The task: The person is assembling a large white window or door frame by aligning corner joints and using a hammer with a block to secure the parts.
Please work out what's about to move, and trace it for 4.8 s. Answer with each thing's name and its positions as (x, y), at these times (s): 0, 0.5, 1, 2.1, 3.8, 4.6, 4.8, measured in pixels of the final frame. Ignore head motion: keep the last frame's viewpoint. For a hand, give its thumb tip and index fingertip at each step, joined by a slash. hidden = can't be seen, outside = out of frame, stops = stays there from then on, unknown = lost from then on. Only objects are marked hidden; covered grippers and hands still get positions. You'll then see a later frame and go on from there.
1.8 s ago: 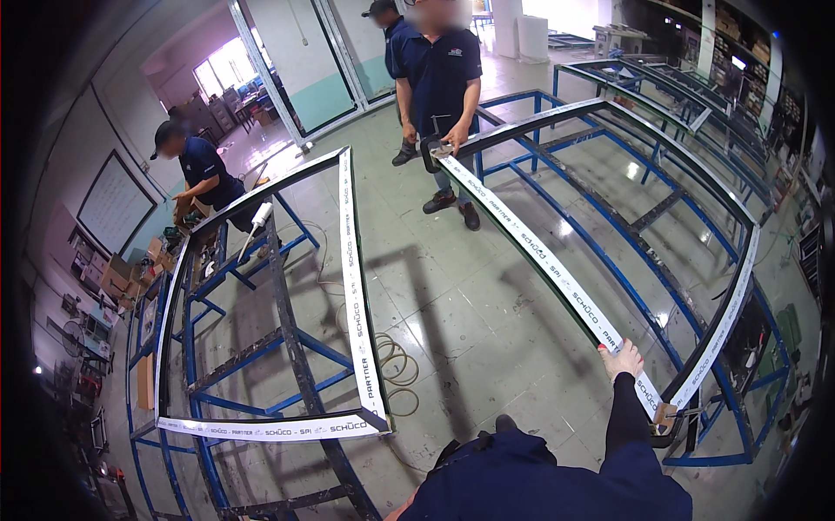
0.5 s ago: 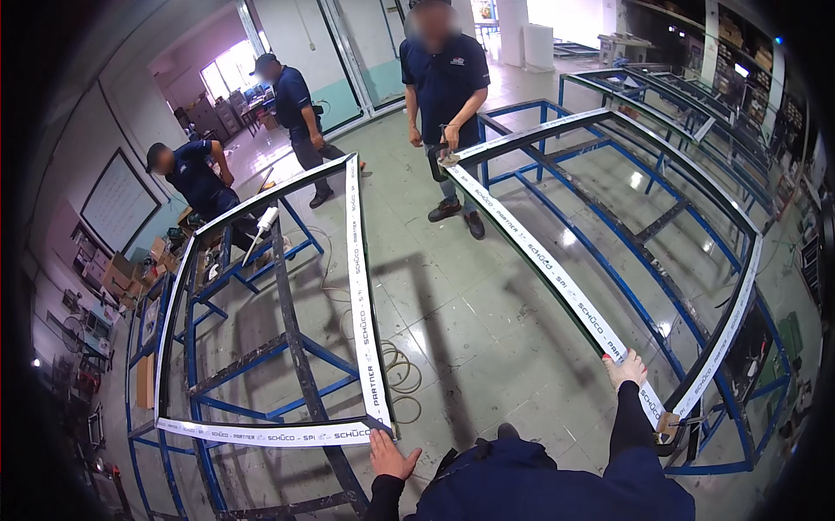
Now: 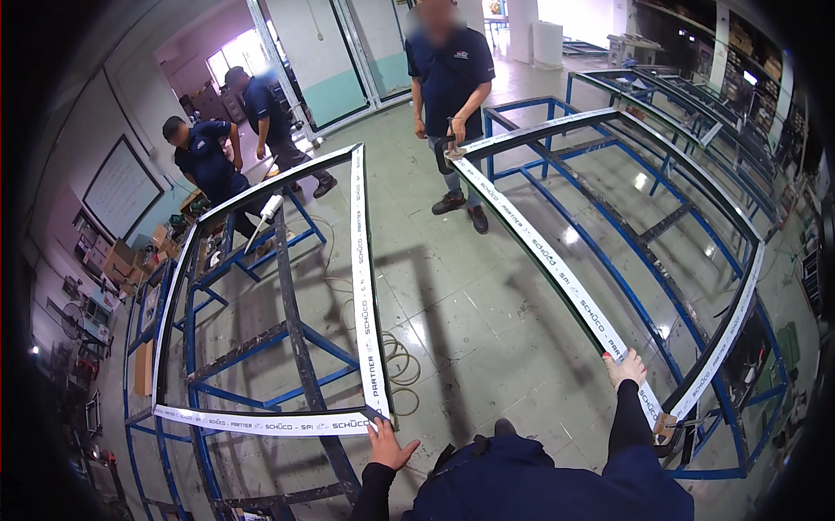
large white-taped window frame: (364, 289) (363, 293) (365, 294) (368, 300) (365, 296) (381, 305) (373, 286)
left hand: (419, 442)/(382, 422) (423, 445)/(392, 422) (431, 448)/(405, 430) (381, 413)/(382, 413) (374, 423)/(374, 431) (393, 456)/(398, 477) (366, 460)/(399, 478)
right hand: (606, 358)/(633, 350) (605, 359)/(632, 350) (606, 359)/(634, 351) (610, 352)/(638, 344) (494, 342)/(499, 317) (432, 272)/(434, 270) (420, 234)/(423, 236)

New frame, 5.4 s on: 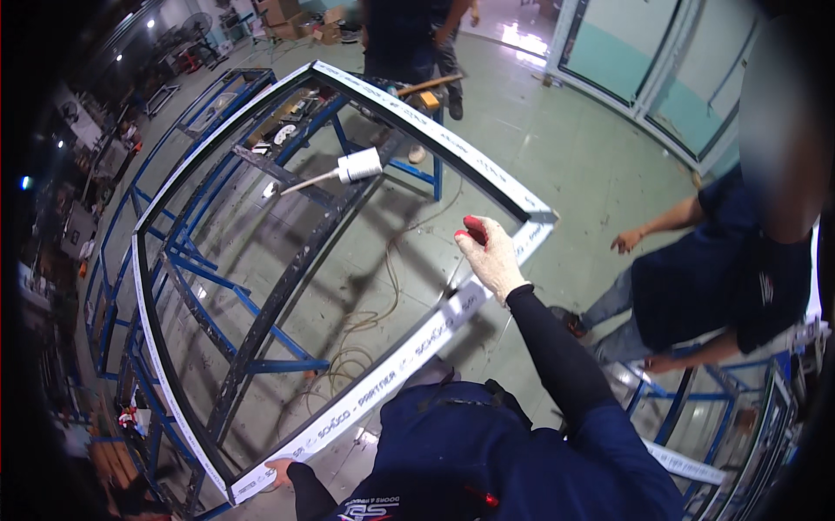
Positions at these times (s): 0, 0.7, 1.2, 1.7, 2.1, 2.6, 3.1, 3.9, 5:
large white-taped window frame: (411, 354) (429, 438) (423, 452) (441, 447) (404, 405) (307, 447) (307, 447) (274, 465) (234, 494)
green-headed mallet with wooden handle: (424, 85) (424, 85) (419, 84) (419, 79) (366, 162) (205, 432) (172, 437) (256, 513) (217, 492)
small wooden block: (428, 100) (428, 100) (428, 100) (431, 112) (414, 218) (275, 479) (227, 499) (216, 482) (230, 486)
left hand: (265, 459)/(276, 482) (319, 421)/(335, 443) (368, 428)/(387, 442) (381, 443)/(384, 443) (409, 377)/(421, 393) (308, 467)/(299, 456) (243, 502)/(239, 500) (229, 495)/(218, 466) (236, 490)/(231, 470)
right hand: (463, 238)/(473, 223) (439, 95)/(435, 82) (440, 103)/(452, 101) (423, 109)/(427, 113) (411, 216)/(411, 207) (279, 456)/(279, 442) (208, 455)/(212, 449) outside/(265, 517) (230, 513)/(237, 502)

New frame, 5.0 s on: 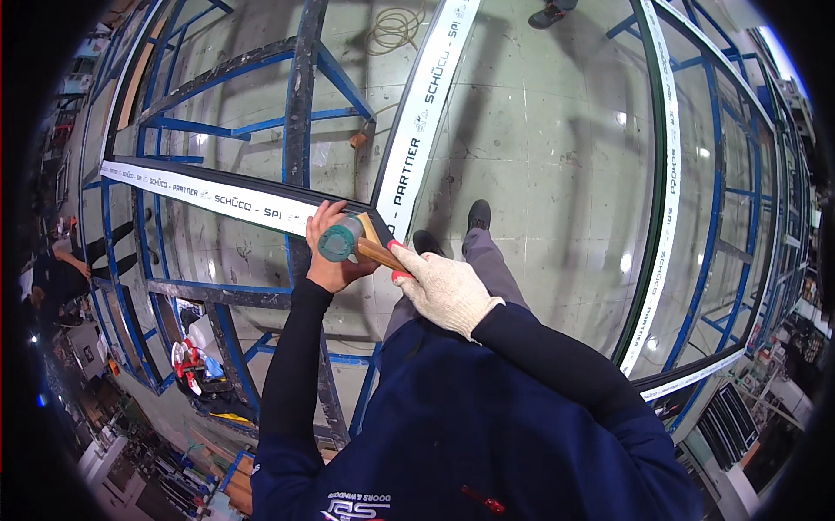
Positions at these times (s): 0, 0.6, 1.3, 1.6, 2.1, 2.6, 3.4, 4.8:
green-headed mallet with wooden handle: (359, 246) (368, 236) (461, 209) (472, 217) (462, 217) (420, 177) (369, 187) (458, 152)
small wooden block: (369, 234) (367, 244) (462, 283) (470, 287) (458, 285) (386, 233) (368, 176) (448, 215)
left hand: (376, 268)/(352, 219) (379, 263)/(356, 212) (415, 263)/(366, 221) (382, 224)/(362, 210) (429, 300)/(414, 244) (403, 255)/(367, 206) (377, 199)/(352, 160) (480, 242)/(436, 185)
right hand: (402, 283)/(400, 248) (405, 274)/(408, 242) (463, 288)/(480, 246) (469, 292)/(490, 250) (460, 293)/(480, 252) (423, 250)/(438, 219) (410, 222)/(404, 193) (451, 213)/(466, 189)

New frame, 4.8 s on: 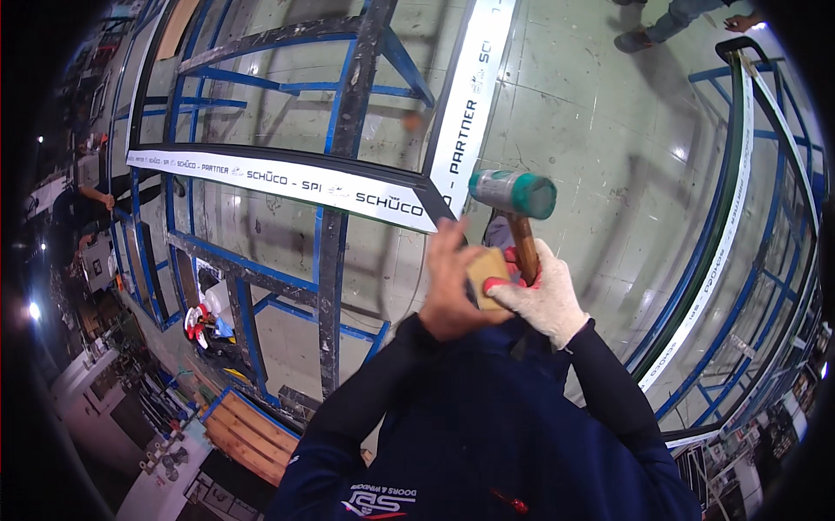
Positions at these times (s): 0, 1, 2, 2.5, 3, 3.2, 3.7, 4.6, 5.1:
green-headed mallet with wooden handle: (517, 216) (522, 220) (501, 153) (427, 191) (425, 200) (429, 182) (503, 160) (505, 146) (459, 136)
small wooden block: (488, 277) (502, 281) (417, 201) (419, 201) (420, 199) (418, 198) (521, 243) (519, 224) (481, 220)
left hand: (511, 310)/(485, 246) (505, 327)/(495, 251) (437, 229)/(405, 177) (440, 225)/(399, 173) (444, 223)/(403, 165) (441, 223)/(402, 171) (518, 262)/(479, 201) (439, 192)/(424, 188) (507, 261)/(463, 186)
right hand: (491, 284)/(513, 256) (504, 284)/(522, 259) (526, 205)/(525, 174) (470, 216)/(465, 187) (467, 230)/(466, 200) (469, 206)/(489, 193) (520, 240)/(533, 190) (515, 220)/(532, 173) (476, 214)/(491, 164)

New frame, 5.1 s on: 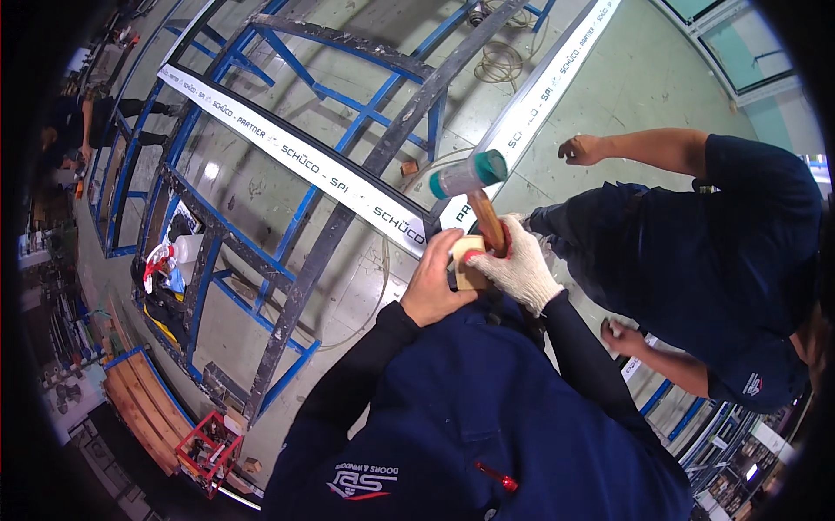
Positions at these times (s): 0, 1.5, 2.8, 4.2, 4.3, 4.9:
large white-taped window frame: (532, 107) (532, 107) (532, 107) (537, 83) (536, 82) (529, 97)
green-headed mallet with wooden handle: (478, 195) (435, 225) (502, 209) (510, 172) (509, 172) (477, 151)
small wooden block: (470, 262) (419, 236) (496, 256) (503, 214) (503, 214) (470, 198)
left hand: (478, 299)/(465, 232) (428, 259)/(412, 205) (427, 245)/(375, 224) (434, 234)/(404, 233) (433, 234)/(404, 233) (419, 231)/(375, 223)
right hand: (471, 255)/(491, 224) (455, 249)/(472, 240) (498, 256)/(519, 234) (506, 213)/(516, 193) (505, 213)/(515, 193) (470, 198)/(485, 175)

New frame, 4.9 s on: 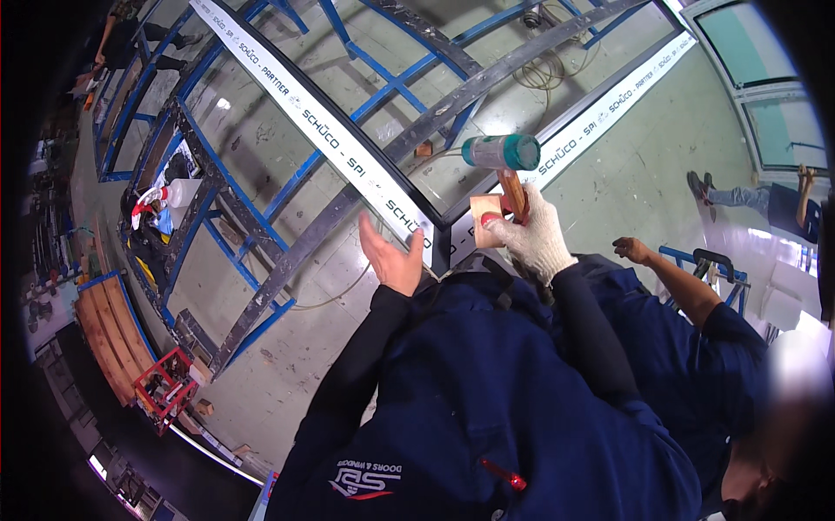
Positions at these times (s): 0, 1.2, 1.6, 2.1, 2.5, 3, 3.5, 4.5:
large white-taped window frame: (590, 128) (590, 128) (590, 128) (575, 155) (575, 147) (578, 145) (581, 154) (569, 159)
green-headed mallet with wooden handle: (508, 175) (534, 249) (530, 246) (526, 250) (525, 246) (511, 205) (502, 193) (497, 195)
small wooden block: (487, 220) (503, 280) (500, 280) (499, 284) (497, 282) (480, 233) (470, 214) (466, 218)
left hand: (425, 234)/(382, 215) (437, 253)/(443, 201) (445, 250)/(424, 190) (441, 263)/(414, 247) (443, 268)/(411, 245) (437, 268)/(414, 252) (427, 260)/(421, 258) (436, 266)/(411, 256)
right hand: (487, 221)/(508, 200) (503, 283)/(528, 271) (500, 280)/(524, 269) (498, 284)/(522, 272) (496, 282)/(518, 267) (481, 233)/(496, 222) (473, 212)/(488, 204) (467, 215)/(484, 211)

